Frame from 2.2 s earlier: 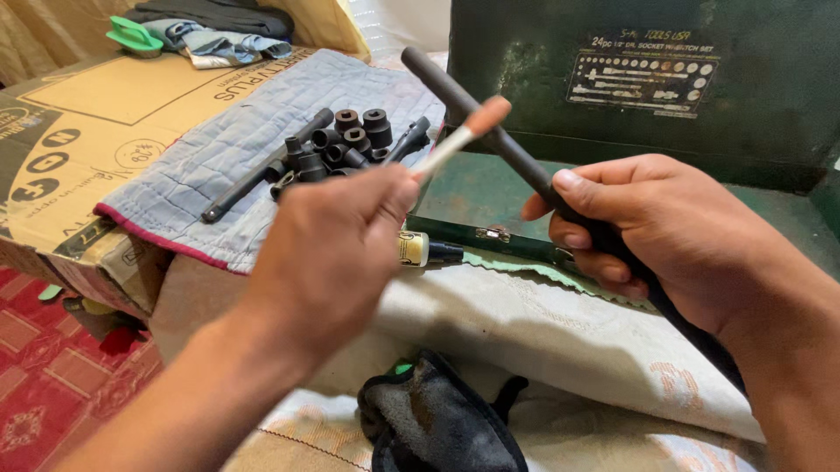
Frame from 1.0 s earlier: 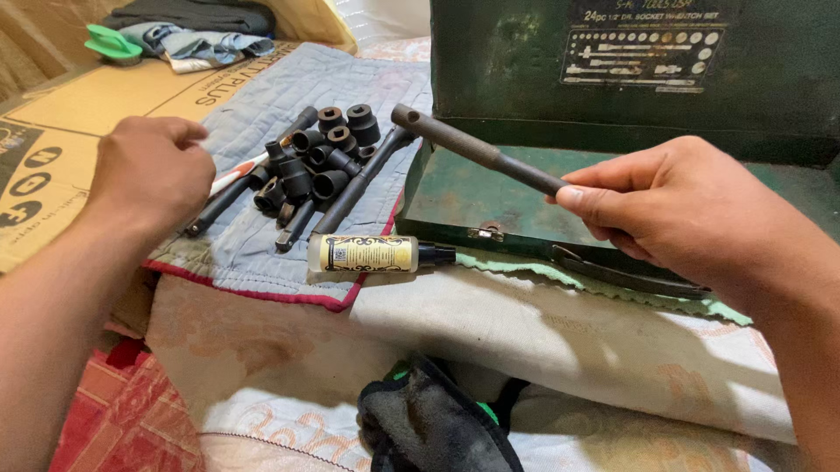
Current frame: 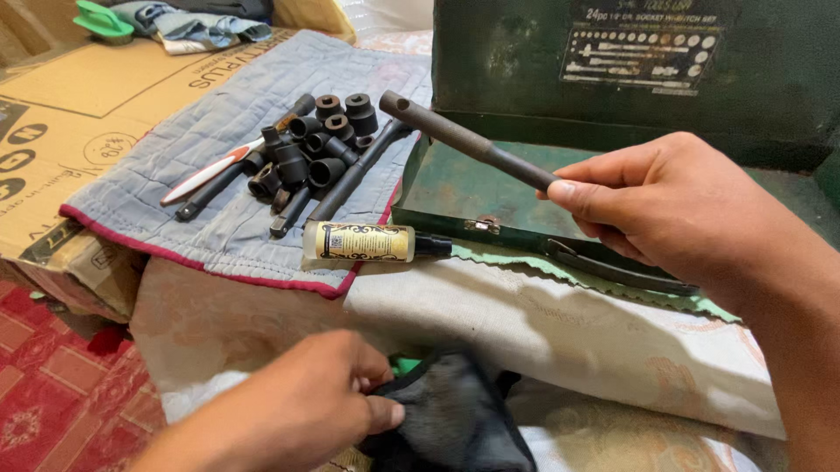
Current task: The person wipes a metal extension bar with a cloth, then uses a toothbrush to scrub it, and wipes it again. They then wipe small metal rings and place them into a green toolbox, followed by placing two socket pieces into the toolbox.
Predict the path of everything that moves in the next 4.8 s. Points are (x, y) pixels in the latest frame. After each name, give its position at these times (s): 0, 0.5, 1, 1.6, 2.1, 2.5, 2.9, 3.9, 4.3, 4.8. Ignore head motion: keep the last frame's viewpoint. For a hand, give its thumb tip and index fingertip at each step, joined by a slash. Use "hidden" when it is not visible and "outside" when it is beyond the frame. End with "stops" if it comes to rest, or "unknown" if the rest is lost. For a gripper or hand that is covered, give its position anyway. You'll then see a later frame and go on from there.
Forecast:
long black metal breaker bar: (571, 193) (606, 157) (665, 138) (644, 126) (633, 105) (603, 100) (651, 66) (669, 99) (568, 137) (543, 194)
green and dark grey cloth: (446, 413) (341, 189) (495, 124) (517, 170) (516, 177) (500, 176) (507, 156) (363, 146) (289, 110) (341, 189)
left hand: (409, 415)/(394, 388) (316, 62)/(305, 73) outside (468, 153)/(473, 189) (414, 284)/(398, 290) (434, 254)/(418, 244) (463, 221)/(447, 204) outside (137, 31)/outside (373, 101)/(345, 100)
right hand: (552, 192)/(557, 215) (605, 154)/(595, 175) (640, 95)/(617, 134) (571, 100)/(565, 113) (567, 99)/(558, 108) (546, 118)/(540, 124) (575, 48)/(554, 58) (630, 19)/(599, 107) (548, 119)/(555, 167) (510, 216)/(536, 229)

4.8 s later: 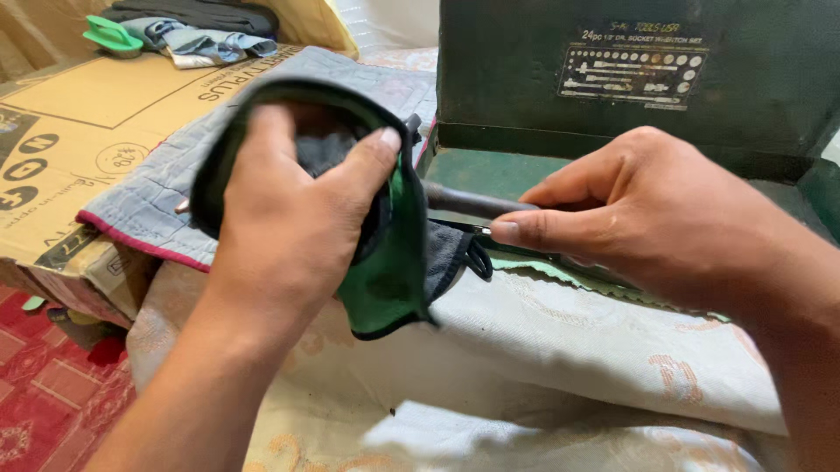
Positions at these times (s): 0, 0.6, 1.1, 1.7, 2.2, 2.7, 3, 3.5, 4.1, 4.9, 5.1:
long black metal breaker bar: (545, 215) (572, 213) (575, 161) (587, 179) (644, 165) (650, 158) (673, 169) (681, 168) (679, 176) (652, 189) (651, 194)
green and dark grey cloth: (354, 210) (405, 285) (438, 308) (454, 293) (499, 337) (512, 240) (594, 237) (549, 364) (475, 368) (493, 359) (465, 366)
left hand: (386, 127)/(358, 125) (431, 244)/(416, 265) (457, 237)/(464, 262) (461, 239)/(445, 287) (464, 234)/(485, 312) (565, 256)/(529, 204) (609, 259)/(553, 272) (595, 235)/(575, 331) (517, 306)/(489, 352) (544, 254)/(528, 309) (508, 275)/(496, 326)
right hand: (514, 235)/(538, 248) (559, 233)/(577, 218) (556, 183)/(582, 149) (741, 107)/(669, 108) (817, 51)/(759, 81) outside/(784, 71) outside/(783, 83) outside/(800, 88) (811, 57)/(829, 89) (806, 97)/(742, 116) (820, 98)/(754, 116)

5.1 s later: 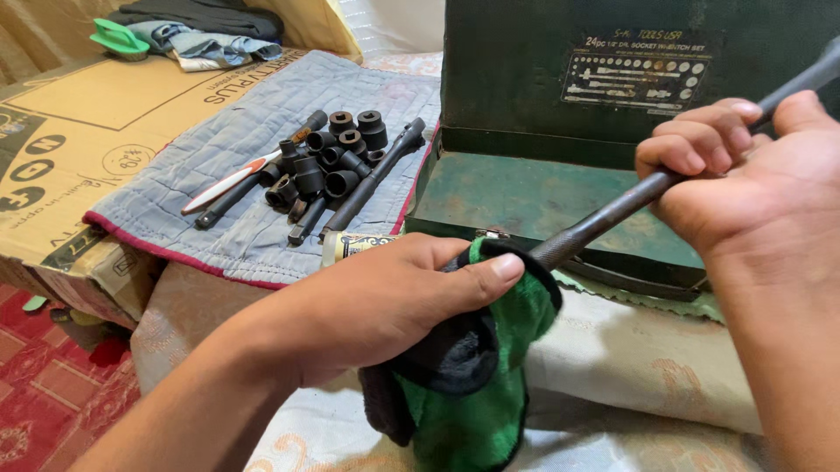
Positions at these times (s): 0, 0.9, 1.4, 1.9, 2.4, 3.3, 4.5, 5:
long black metal breaker bar: (650, 189) (603, 115) (630, 118) (612, 141) (596, 191) (590, 111) (618, 195) (578, 228)
green and dark grey cloth: (472, 354) (482, 315) (379, 236) (312, 124) (353, 155) (344, 266) (350, 219) (500, 339)
left hand: (514, 264)/(502, 315) (531, 177)/(523, 242) (305, 36)/(369, 102) outside outside/(354, 17) (273, 146)/(299, 158) (267, 51)/(386, 131) (580, 280)/(554, 296)
right hand: (812, 94)/(750, 111) (662, 13)/(615, 48) outside (540, 40)/(533, 131) (477, 159)/(515, 239) outside/(676, 34) (837, 92)/(765, 143) (752, 95)/(691, 135)

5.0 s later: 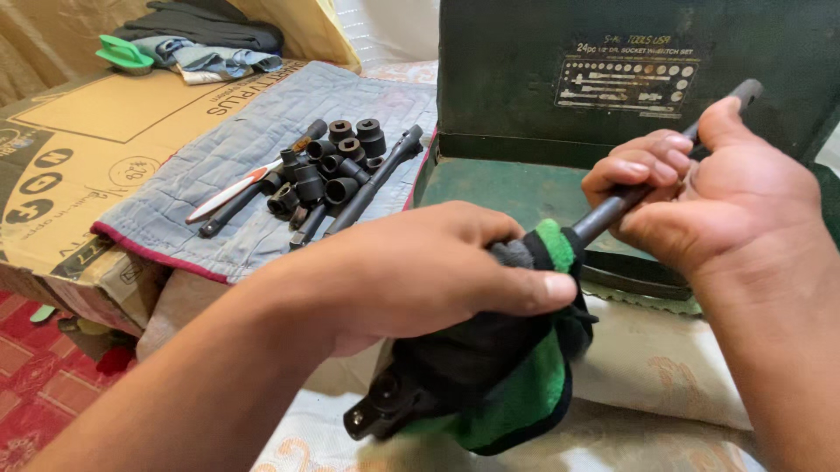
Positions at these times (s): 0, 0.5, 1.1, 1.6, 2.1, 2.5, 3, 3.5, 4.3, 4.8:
long black metal breaker bar: (577, 236) (569, 234) (558, 272) (562, 265) (635, 218) (646, 197) (614, 182) (624, 174) (636, 200) (633, 198)
green and dark grey cloth: (499, 347) (543, 320) (552, 330) (569, 310) (525, 364) (481, 363) (436, 309) (425, 283) (435, 313) (440, 303)
left hand: (576, 290)/(552, 305) (615, 235)/(573, 266) (611, 221)/(587, 283) (636, 183)/(601, 247) (597, 268)/(577, 326) (491, 260)/(510, 308) (430, 230)/(456, 230) (425, 192)/(445, 166) (447, 229)/(457, 247) (384, 196)/(425, 222)
right hand: (749, 103)/(689, 144) (715, 81)/(658, 112) (689, 101)/(664, 117) (690, 51)/(671, 72) (805, 42)/(776, 60) outside/(834, 52) outside/(783, 94) (772, 115)/(708, 133) (810, 154)/(730, 163) (804, 164)/(738, 171)

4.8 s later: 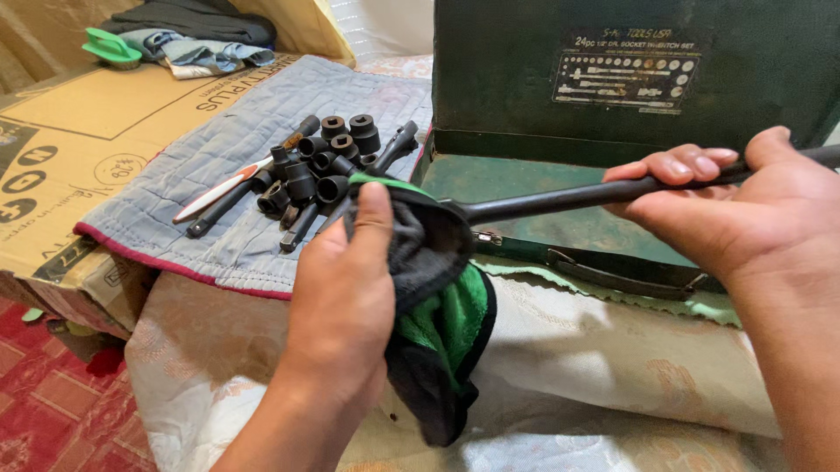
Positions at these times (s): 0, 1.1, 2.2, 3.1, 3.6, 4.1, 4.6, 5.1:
long black metal breaker bar: (623, 191) (647, 216) (658, 210) (662, 236) (672, 242) (716, 215) (632, 219) (501, 182)
green and dark grey cloth: (430, 302) (445, 327) (437, 320) (480, 350) (556, 379) (500, 405) (490, 416) (490, 416)
left hand: (372, 193)/(414, 219) (429, 233)/(451, 242) (447, 242)/(463, 247) (528, 311)/(502, 316) (628, 329)/(568, 368) (532, 370)/(529, 388) (507, 377)/(469, 447) (423, 234)/(405, 241)
right hand: (794, 155)/(729, 163) (766, 119)/(764, 187) outside/(784, 183) (796, 133)/(767, 189) (747, 101)/(734, 171) (806, 154)/(815, 206) (736, 171)/(708, 191) (550, 142)/(515, 168)

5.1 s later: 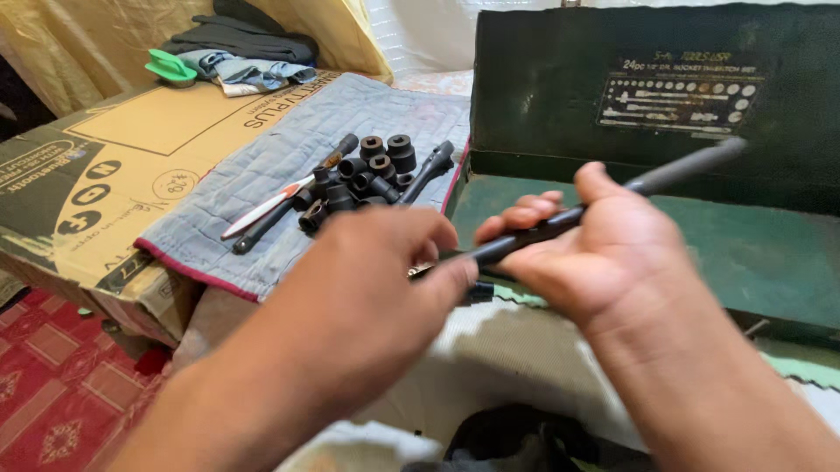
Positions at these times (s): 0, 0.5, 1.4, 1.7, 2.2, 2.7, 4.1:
long black metal breaker bar: (551, 227) (373, 148) (266, 186) (270, 188) stops
green and dark grey cloth: (525, 443) (525, 443) (525, 443) (525, 443) (525, 443) (525, 443) (570, 427)
left hand: (467, 272)/(447, 276) (340, 208)/(338, 229) (259, 201)/(256, 190) (259, 205)/(265, 187) (363, 183)/(364, 186) (474, 251)/(468, 249) (504, 388)/(484, 411)
right hand: (596, 172)/(559, 200) (501, 130)/(479, 164) (558, 202)/(557, 238) (559, 200)/(558, 237) (591, 258)/(589, 270) (626, 294)/(624, 300) (530, 200)/(538, 203)

